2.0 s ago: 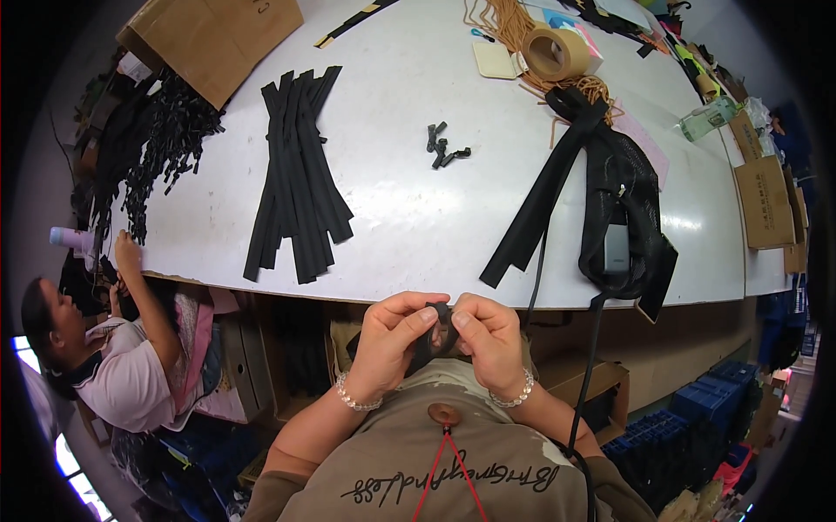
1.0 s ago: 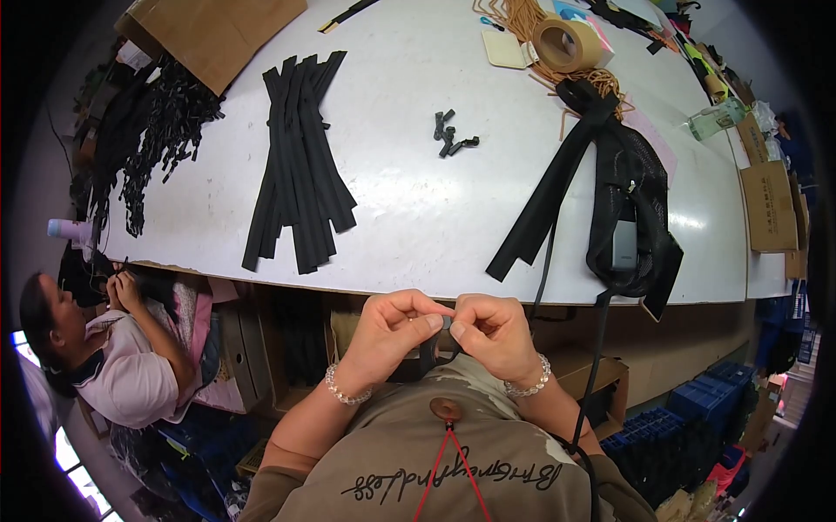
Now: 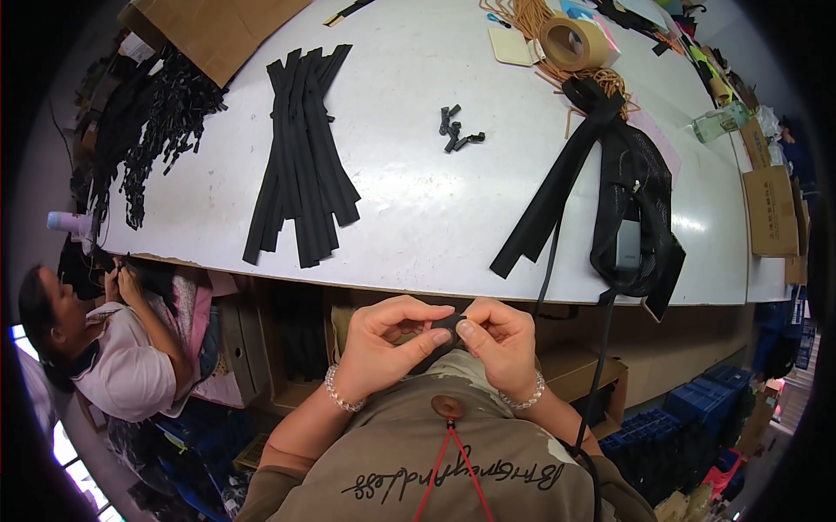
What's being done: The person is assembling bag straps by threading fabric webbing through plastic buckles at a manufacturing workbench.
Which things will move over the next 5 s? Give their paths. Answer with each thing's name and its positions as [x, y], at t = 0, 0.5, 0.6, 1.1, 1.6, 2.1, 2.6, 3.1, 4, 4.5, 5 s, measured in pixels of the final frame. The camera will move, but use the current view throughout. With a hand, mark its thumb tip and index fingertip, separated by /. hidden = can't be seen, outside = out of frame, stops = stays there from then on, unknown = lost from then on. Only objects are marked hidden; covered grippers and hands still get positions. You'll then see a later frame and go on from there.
black zipper tape strip: [447, 326] [439, 332] [439, 329] [441, 323] [439, 327] [446, 336] [451, 336] [445, 306] [446, 318] [449, 335] [449, 325]
left hand: [443, 338]/[447, 313] [440, 322]/[438, 312] [439, 317]/[438, 312] [436, 306]/[441, 302] [436, 303]/[444, 301] [439, 340]/[431, 334] [443, 344]/[441, 337] [444, 318]/[441, 312] [447, 327]/[447, 319] [444, 340]/[444, 332] [445, 330]/[446, 327]
right hand: [462, 329]/[464, 333] [458, 319]/[456, 322] [458, 314]/[455, 316] [457, 307]/[457, 309] [456, 305]/[456, 304] [459, 338]/[460, 332] [462, 336]/[464, 329] [456, 322]/[460, 319] [457, 323]/[455, 308] [455, 339]/[451, 327] [455, 330]/[451, 319]

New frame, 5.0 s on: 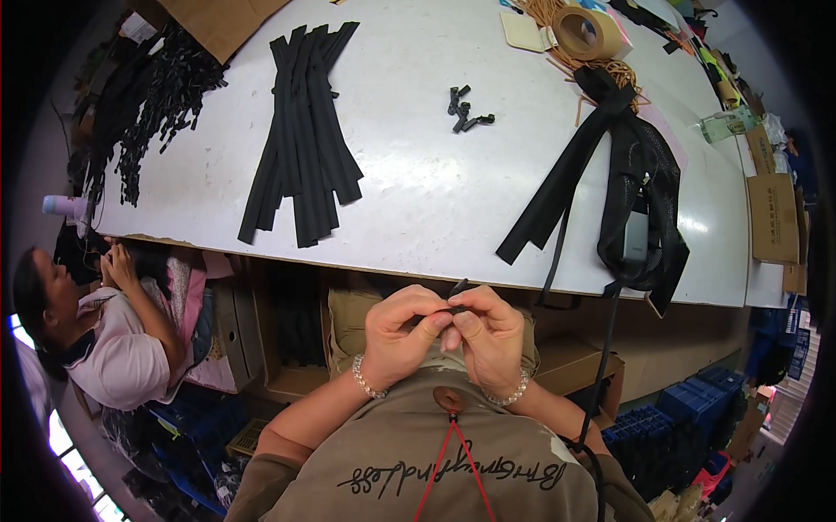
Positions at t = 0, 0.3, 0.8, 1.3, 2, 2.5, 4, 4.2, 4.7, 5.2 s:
black zipper tape strip: [452, 311] [456, 313] [454, 313] [446, 323] [437, 333] [433, 334] [433, 346] [435, 345] [449, 327] [446, 332]
small black zipper slider: [458, 288] [458, 290] [457, 292] [455, 307] [447, 307] [441, 307] hidden hidden hidden [443, 318]
left hand: [448, 317]/[449, 313] [449, 317]/[453, 312] [447, 316]/[448, 311] [441, 321]/[442, 313] [442, 309]/[457, 300] [432, 300]/[450, 299] [438, 314]/[441, 316] [438, 316]/[441, 316] [441, 333]/[439, 318] [437, 348]/[437, 347]
right hand: [459, 317]/[454, 304] [464, 317]/[464, 306] [461, 318]/[455, 306] [459, 330]/[467, 302] [456, 312]/[451, 313] [448, 316]/[449, 333] [451, 322]/[461, 341] [453, 318]/[460, 336] [461, 325]/[461, 325] [465, 341]/[461, 336]

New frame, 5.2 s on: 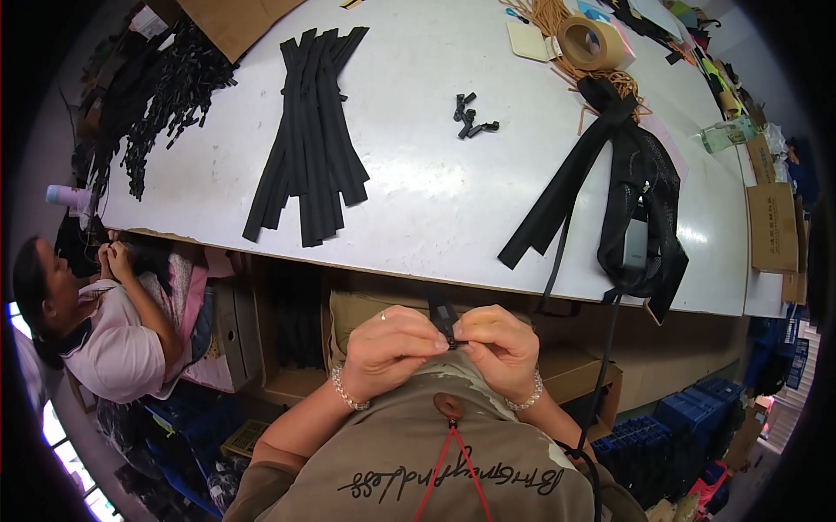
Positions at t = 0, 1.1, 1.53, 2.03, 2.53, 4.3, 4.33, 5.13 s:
black zipper tape strip: [448, 333] [446, 349] [448, 337] [445, 335] [445, 337] [437, 353] [436, 354] [434, 337]
left hand: [438, 348]/[439, 347] [446, 345]/[451, 324] [445, 346]/[448, 326] [438, 333]/[441, 312] [444, 336]/[447, 312] [434, 334]/[437, 332] [434, 334]/[437, 332] [436, 325]/[441, 315]
right hand: [467, 342]/[463, 337] [461, 341]/[463, 352] [464, 343]/[468, 341] [459, 341]/[462, 343] [461, 337]/[464, 339] [451, 336]/[455, 350] [451, 335]/[454, 348] [450, 325]/[454, 329]

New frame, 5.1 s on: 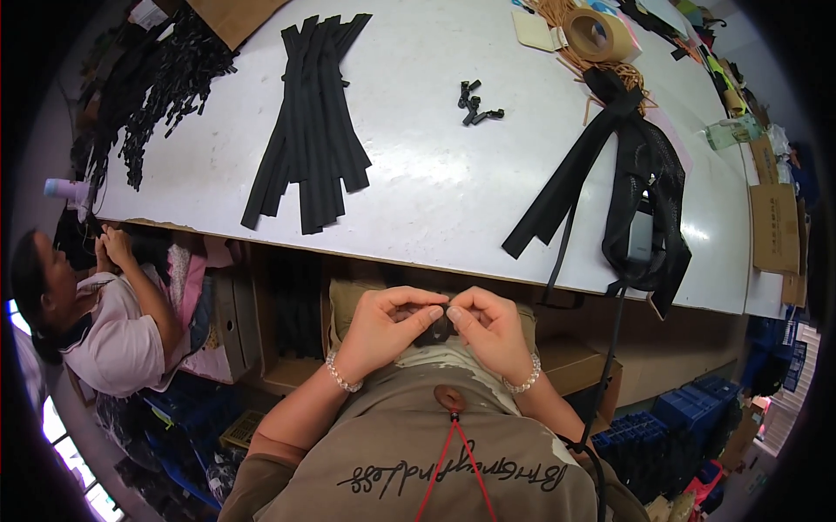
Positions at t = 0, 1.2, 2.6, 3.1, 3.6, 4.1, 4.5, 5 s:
black zipper tape strip: [436, 328] [436, 305] [449, 308] [445, 308] [446, 317] [440, 309] [438, 309] [445, 306]
left hand: [438, 315]/[444, 304] [436, 283]/[441, 281] [442, 316]/[442, 309] [443, 316]/[450, 292] [449, 312]/[456, 298] [441, 287]/[442, 283] [441, 288]/[442, 284] [437, 312]/[436, 306]
right hand: [453, 316]/[457, 320] [457, 285]/[457, 285] [460, 317]/[467, 306] [453, 317]/[457, 308] [461, 308]/[461, 310] [460, 288]/[455, 290] [458, 285]/[456, 285] [458, 304]/[458, 295]

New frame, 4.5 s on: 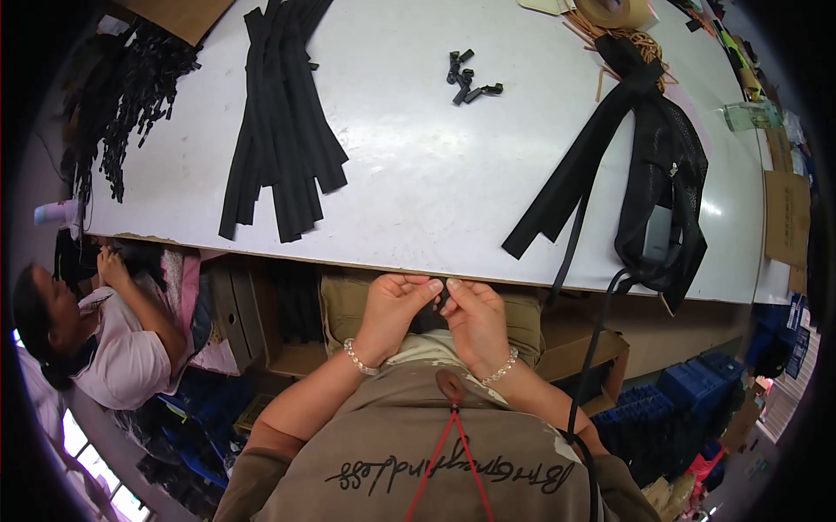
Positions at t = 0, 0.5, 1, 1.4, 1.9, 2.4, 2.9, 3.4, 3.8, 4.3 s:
black zipper tape strip: [434, 309] [438, 313] [440, 322] [438, 317] [440, 320] [446, 326] [441, 326] [437, 339] stops
small black zipper slider: [443, 283] [436, 301] [441, 306] hidden hidden hidden hidden [454, 313] stops
left hand: [436, 286]/[437, 282] [431, 319]/[428, 315] [429, 325]/[427, 324] [436, 325]/[431, 319] [438, 329]/[434, 325] [438, 333]/[437, 327] [433, 332]/[432, 328] [426, 335]/[433, 328] [435, 339]/[435, 333] [435, 338]/[437, 331]
right hand: [455, 283]/[453, 283] [453, 311]/[452, 301] [454, 329]/[456, 320] [452, 329]/[452, 313] [452, 327]/[447, 313] [450, 332]/[453, 320] [450, 329]/[445, 314] [451, 345]/[446, 334] [454, 338]/[446, 325] [454, 342]/[447, 327]

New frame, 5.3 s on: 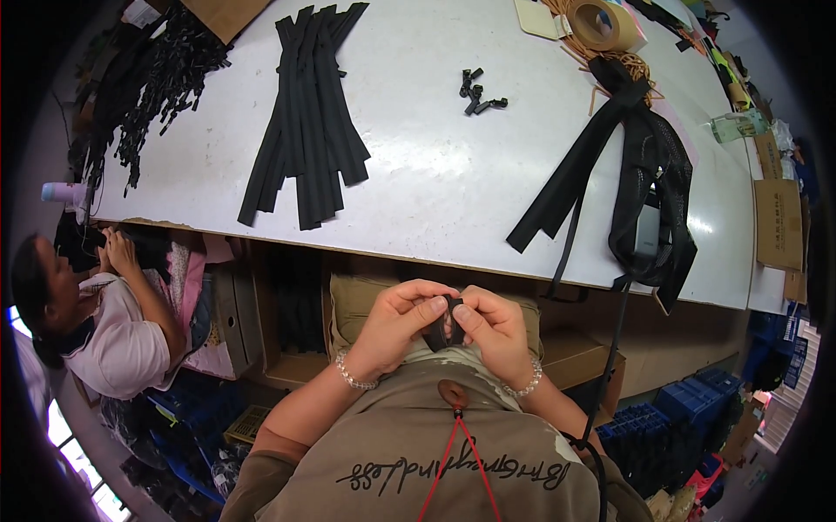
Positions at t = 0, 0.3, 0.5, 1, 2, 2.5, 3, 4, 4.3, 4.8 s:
black zipper tape strip: [440, 326] [442, 329] [445, 332] [446, 333] [448, 317] [448, 320] [452, 316] [448, 298] stops
left hand: [440, 303]/[454, 294] [437, 302]/[452, 296] [438, 302]/[452, 301] [443, 308]/[454, 307] [444, 309]/[448, 291] [444, 318]/[450, 304] [449, 325]/[448, 311] [446, 283]/[449, 282] stops
right hand: [459, 313]/[457, 324] [462, 312]/[463, 327] [464, 316]/[468, 332] [463, 318]/[471, 333] [462, 303]/[462, 309] [463, 319]/[465, 321] [469, 323]/[469, 321] [468, 286]/[467, 285] stops

